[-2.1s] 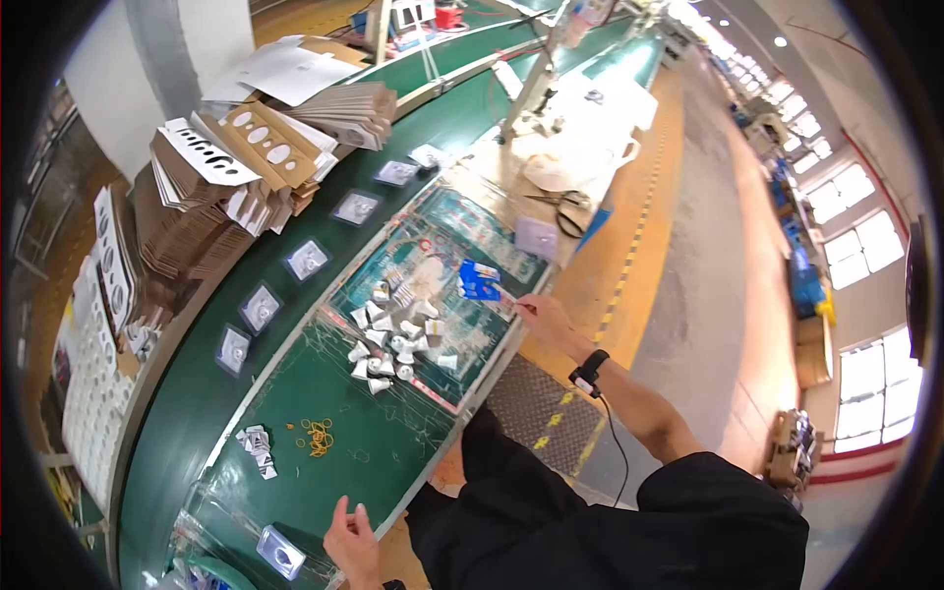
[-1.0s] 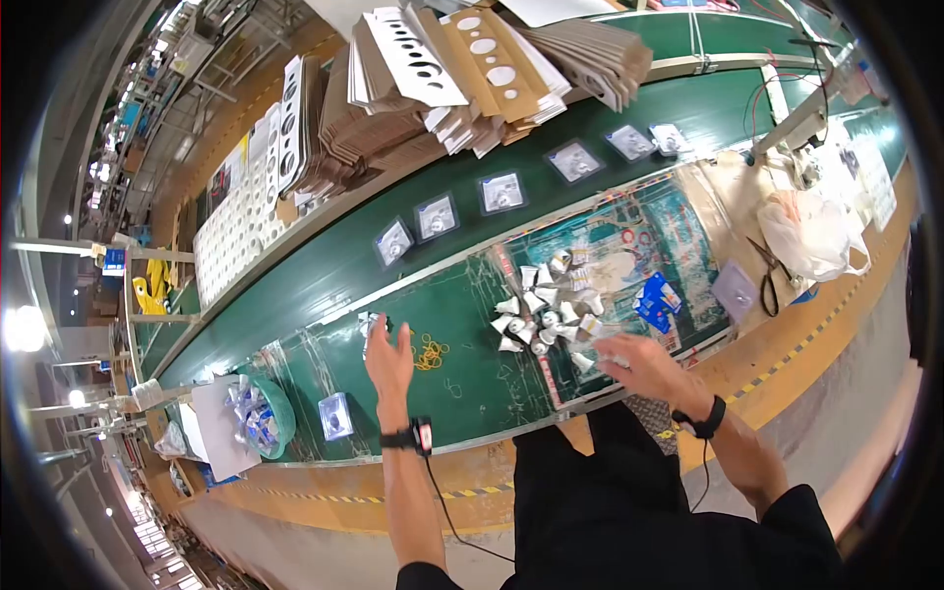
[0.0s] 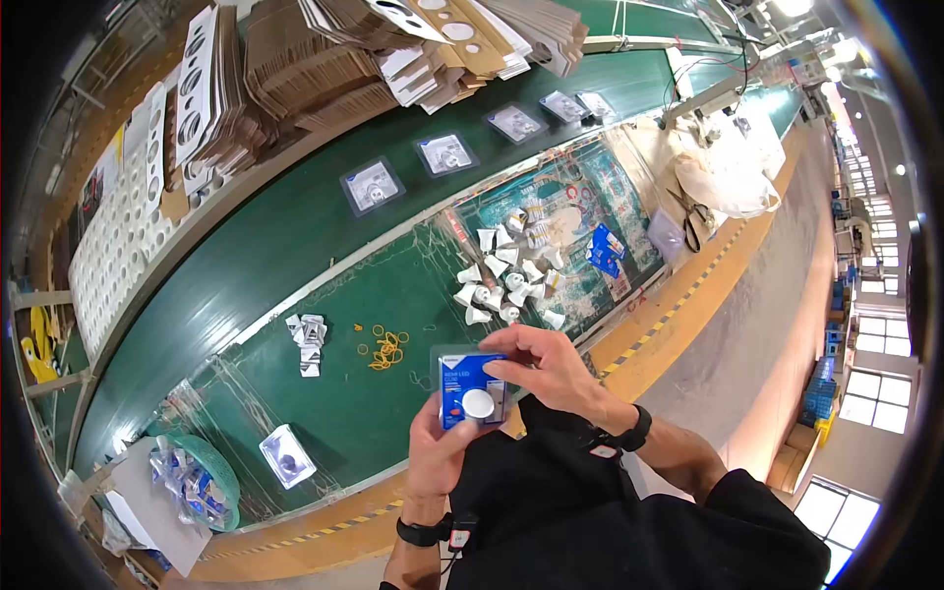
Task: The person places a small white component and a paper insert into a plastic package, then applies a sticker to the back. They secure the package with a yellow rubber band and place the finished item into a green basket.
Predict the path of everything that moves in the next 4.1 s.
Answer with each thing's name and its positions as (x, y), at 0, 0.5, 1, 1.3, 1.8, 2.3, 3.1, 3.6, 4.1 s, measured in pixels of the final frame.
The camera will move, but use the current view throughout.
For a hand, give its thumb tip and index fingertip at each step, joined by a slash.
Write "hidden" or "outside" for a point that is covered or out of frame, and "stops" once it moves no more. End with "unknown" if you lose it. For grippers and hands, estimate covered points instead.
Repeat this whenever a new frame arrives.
clear blister package with blue card: (470, 388) (458, 426) (527, 403) (495, 450) (390, 502) (423, 466) (489, 457) (391, 516) (360, 520)
left hand: (473, 418)/(476, 388) (480, 440)/(471, 428) (557, 412)/(544, 401) (524, 460)/(508, 448) (410, 515)/(399, 504) (447, 484)/(434, 468) (520, 476)/(503, 458) (406, 529)/(394, 517) (370, 531)/(363, 521)
right hand: (489, 369)/(483, 347) (597, 486)/(581, 463) (805, 423)/(787, 435) (596, 336)/(600, 335) (456, 433)/(458, 424) (547, 376)/(548, 371) (566, 348)/(568, 345) (399, 400)/(400, 394) (309, 383)/(304, 371)

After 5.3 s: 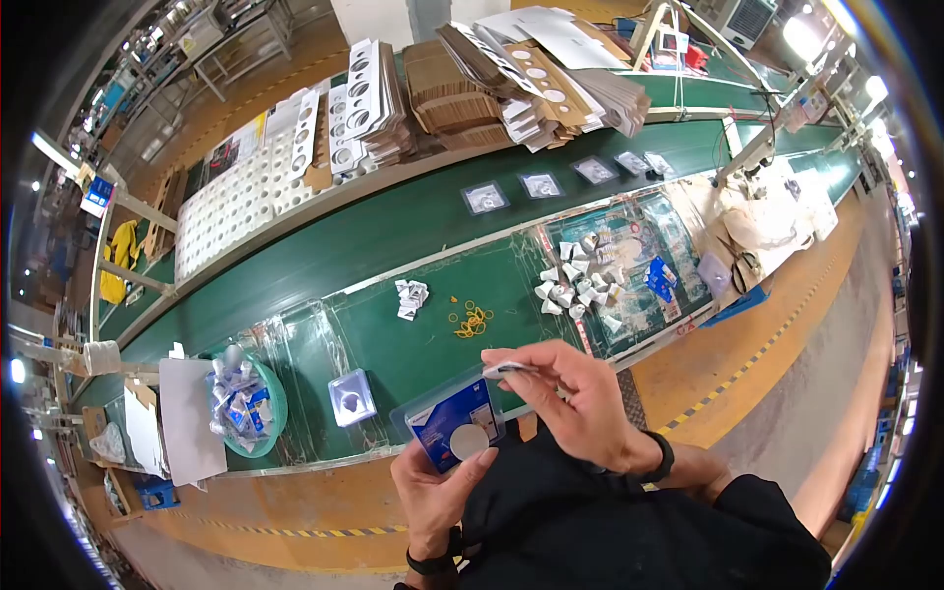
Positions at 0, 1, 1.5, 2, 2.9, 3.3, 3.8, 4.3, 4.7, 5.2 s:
clear blister package with blue card: (454, 423) (456, 441) (465, 434) (478, 423) (399, 456) (415, 434) (494, 429) (564, 474) (562, 517) (566, 507)
small folded paper insert: (503, 369) (479, 389) (477, 416) (491, 420) (405, 456) (423, 436) (498, 434) (518, 456) (536, 475) (560, 499)
yellow rubber band: hidden hidden hidden hidden (457, 330) (453, 325) (520, 365) (621, 422) (630, 461) (642, 460)
left hand: (491, 451)/(465, 420) (480, 469)/(463, 433) (486, 468)/(476, 430) (495, 459)/(488, 421) (415, 468)/(401, 457) (428, 453)/(420, 434) (493, 466)/(496, 430) (537, 510)/(565, 458) (542, 557)/(555, 498) (576, 544)/(578, 500)
right hand: (512, 379)/(502, 360) (503, 392)/(486, 376) (496, 417)/(483, 397) (511, 410)/(493, 403) (454, 328)/(459, 325) (455, 325)/(459, 329) (514, 389)/(511, 394) (665, 384)/(657, 401) (687, 415)/(676, 428) (655, 505)/(623, 482)

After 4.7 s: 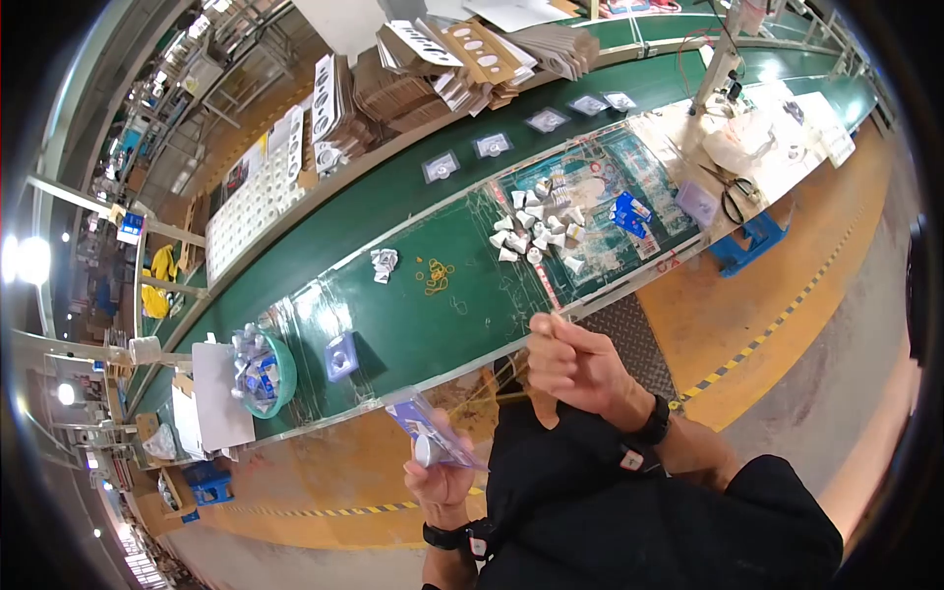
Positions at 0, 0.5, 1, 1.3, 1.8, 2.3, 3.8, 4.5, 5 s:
clear blister package with blue card: (432, 435) (427, 421) (343, 374) (354, 367) (381, 384) (402, 391) (208, 393) hidden hidden
small folded paper insert: (417, 393) (430, 420) (344, 374) (356, 365) hidden hidden hidden hidden hidden
yellow rubber band: (490, 378) (493, 374) (389, 366) (412, 351) hidden hidden hidden hidden hidden
left hand: (403, 471)/(429, 415) (431, 462)/(448, 419) (351, 396)/(346, 357) (358, 393)/(364, 365) (404, 411)/(405, 385) (421, 417)/(415, 372) (206, 384)/(208, 387) (232, 350)/(239, 352) (266, 322)/(267, 316)
right hand: (555, 327)/(540, 342) (498, 428)/(471, 396) (417, 384)/(440, 376) (476, 307)/(468, 325) (376, 386)/(381, 377) (402, 415)/(403, 406) (336, 381)/(342, 377) (381, 364)/(387, 363) (427, 354)/(434, 348)

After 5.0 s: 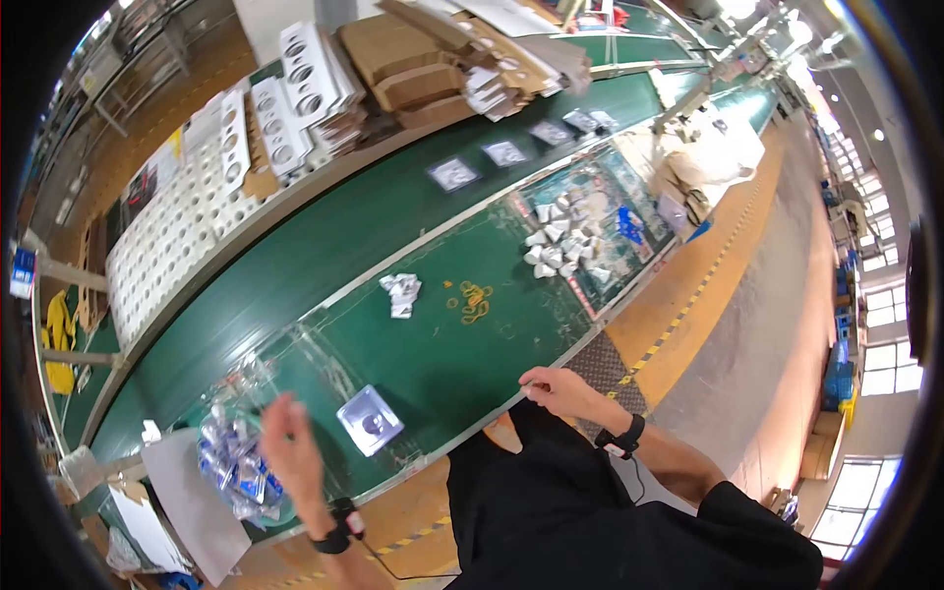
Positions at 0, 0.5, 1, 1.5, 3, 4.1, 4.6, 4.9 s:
clear blister package with blue card: (453, 174) (453, 174) (463, 181) (574, 323) (481, 448) (556, 449) (557, 451) (562, 445)
small folded paper insert: hidden hidden hidden hidden (508, 375) (603, 397) (577, 435) (579, 442)
left hand: (294, 412)/(285, 400) (479, 218)/(456, 195) (475, 186)/(462, 184) (588, 341)/(573, 330) (516, 465)/(492, 449) (589, 473)/(562, 447) (582, 481)/(558, 450) (582, 479)/(562, 445)
right hand: (529, 391)/(526, 382) (619, 332)/(614, 326) (658, 272)/(652, 270) (583, 310)/(573, 303) (523, 379)/(510, 361) (617, 398)/(602, 378) (587, 430)/(578, 419) (587, 433)/(575, 429)

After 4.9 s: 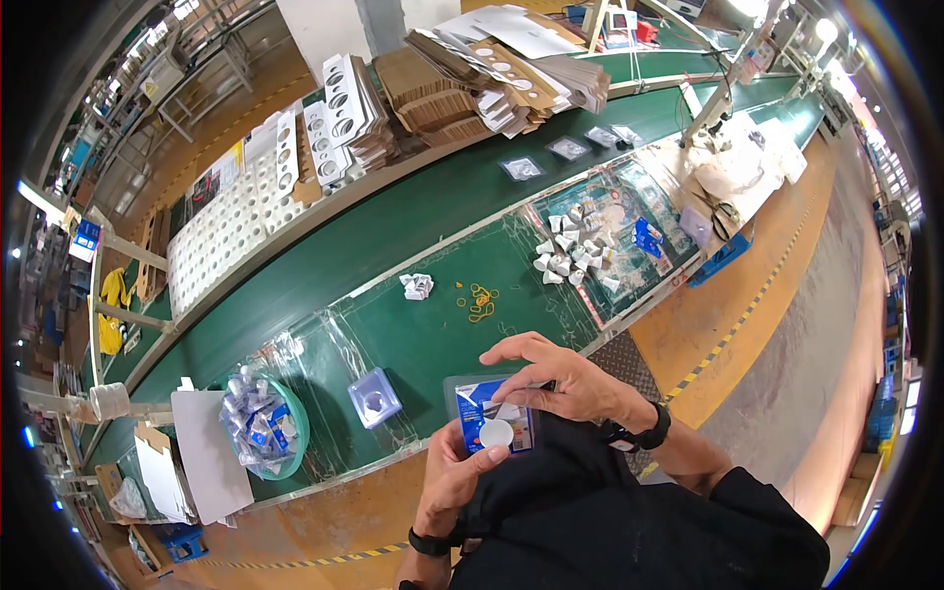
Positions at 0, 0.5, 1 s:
clear blister package with blue card: (493, 414) (493, 396) (433, 424)
small folded paper insert: (501, 410) (500, 392) (435, 421)
left hand: (502, 449)/(497, 418) (504, 429)/(498, 398) (449, 442)/(436, 428)
right hand: (512, 404)/(498, 396) (521, 386)/(505, 378) (495, 321)/(495, 318)

